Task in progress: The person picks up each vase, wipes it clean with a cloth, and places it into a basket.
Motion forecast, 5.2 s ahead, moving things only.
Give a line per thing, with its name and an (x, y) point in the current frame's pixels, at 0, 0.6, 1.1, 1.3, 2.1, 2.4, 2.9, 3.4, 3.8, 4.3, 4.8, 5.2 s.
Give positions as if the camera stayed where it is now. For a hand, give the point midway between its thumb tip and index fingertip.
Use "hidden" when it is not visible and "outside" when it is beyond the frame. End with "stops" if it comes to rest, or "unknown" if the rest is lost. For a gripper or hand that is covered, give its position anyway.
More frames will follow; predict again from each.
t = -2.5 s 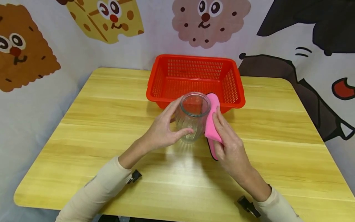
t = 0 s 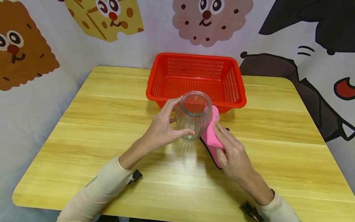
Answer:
pink cloth with black trim: (213, 135) (213, 135) (213, 135) (213, 136) (214, 136) (215, 135) (217, 135) (218, 135) (219, 136) (219, 136) (222, 141) (219, 129)
left hand: (191, 116) (191, 116) (191, 116) (191, 116) (191, 116) (191, 116) (191, 116) (192, 115) (192, 115) (193, 116) (185, 107) (188, 110)
right hand: (219, 135) (218, 138) (218, 138) (218, 138) (216, 139) (215, 140) (213, 141) (210, 142) (209, 143) (208, 143) (230, 129) (226, 122)

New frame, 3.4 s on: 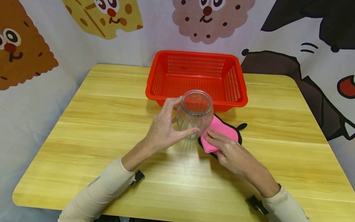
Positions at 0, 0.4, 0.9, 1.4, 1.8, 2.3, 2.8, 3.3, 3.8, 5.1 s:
pink cloth with black trim: (219, 135) (220, 136) (220, 136) (223, 141) (220, 130) (213, 124) (212, 123) (214, 125) (213, 127) (215, 132)
left hand: (193, 115) (193, 115) (193, 116) (185, 107) (189, 111) (189, 114) stops
right hand: (211, 142) (210, 143) (208, 143) (231, 129) (227, 122) (216, 125) (216, 125) (219, 127) (221, 129) (222, 133)

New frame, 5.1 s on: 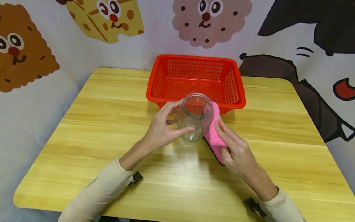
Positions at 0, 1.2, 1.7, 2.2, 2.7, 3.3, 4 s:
pink cloth with black trim: (215, 133) (214, 135) (214, 137) (214, 138) (215, 140) (217, 141) (219, 139)
right hand: (222, 133) (220, 139) (220, 140) (219, 141) (216, 142) (216, 144) (210, 147)

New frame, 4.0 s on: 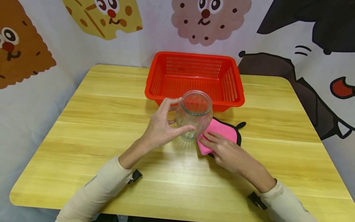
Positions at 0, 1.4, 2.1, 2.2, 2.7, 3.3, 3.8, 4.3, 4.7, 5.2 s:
pink cloth with black trim: (218, 136) (224, 124) (213, 120) (213, 120) (213, 121) (216, 122) (216, 124) (216, 125) (216, 128) (215, 130)
right hand: (209, 144) (234, 117) (214, 122) (214, 123) (218, 122) (222, 124) (222, 126) (223, 128) (222, 131) (223, 133)

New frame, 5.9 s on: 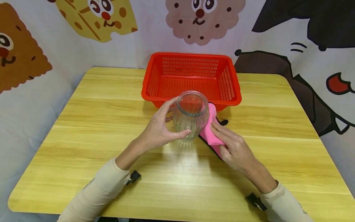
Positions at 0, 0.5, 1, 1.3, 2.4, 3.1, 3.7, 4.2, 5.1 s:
pink cloth with black trim: (211, 131) (211, 132) (212, 133) (212, 133) (215, 133) (216, 133) (225, 132) (213, 123) (211, 121)
right hand: (219, 134) (216, 136) (214, 136) (214, 136) (209, 139) (208, 141) (236, 128) (214, 119) (216, 123)

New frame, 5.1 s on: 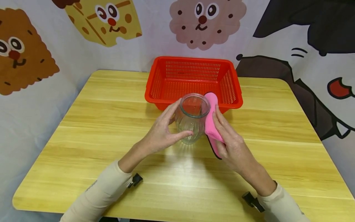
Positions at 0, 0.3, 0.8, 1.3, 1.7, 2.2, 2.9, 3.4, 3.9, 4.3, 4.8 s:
pink cloth with black trim: (213, 125) (215, 126) (216, 128) (216, 130) (216, 132) (215, 134) stops
right hand: (217, 126) (220, 126) (222, 128) (223, 131) (222, 134) (221, 136) (219, 136) (220, 136) (218, 138) (216, 139) (212, 140)

